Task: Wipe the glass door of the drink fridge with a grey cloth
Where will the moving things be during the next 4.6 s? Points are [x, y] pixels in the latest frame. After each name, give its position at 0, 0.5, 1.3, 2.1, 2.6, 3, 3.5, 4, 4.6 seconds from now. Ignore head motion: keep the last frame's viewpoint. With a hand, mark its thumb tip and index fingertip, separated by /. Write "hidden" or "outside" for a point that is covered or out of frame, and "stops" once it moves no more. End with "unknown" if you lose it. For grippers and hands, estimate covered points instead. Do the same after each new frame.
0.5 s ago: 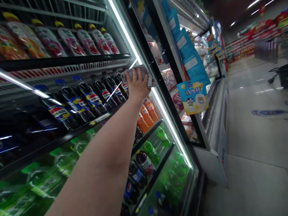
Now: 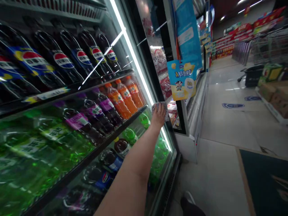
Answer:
grey patterned cloth: [160, 110] [168, 155] outside outside outside outside hidden hidden outside
left hand: [165, 117]/[166, 109] [169, 162]/[172, 156] outside outside unknown

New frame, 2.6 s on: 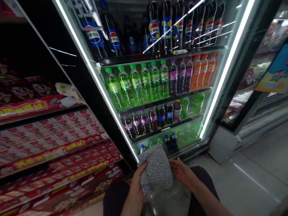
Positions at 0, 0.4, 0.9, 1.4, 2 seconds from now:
grey patterned cloth: [156, 170] [166, 173] [172, 180] [162, 180] [172, 171]
left hand: [146, 165]/[149, 162] [143, 166]/[147, 159] [156, 167]/[157, 167] [163, 172]/[163, 164] [179, 198]/[180, 196]
right hand: [176, 159]/[168, 163] [172, 171]/[166, 161] [172, 179]/[166, 166] [172, 175]/[167, 170] [178, 166]/[173, 159]

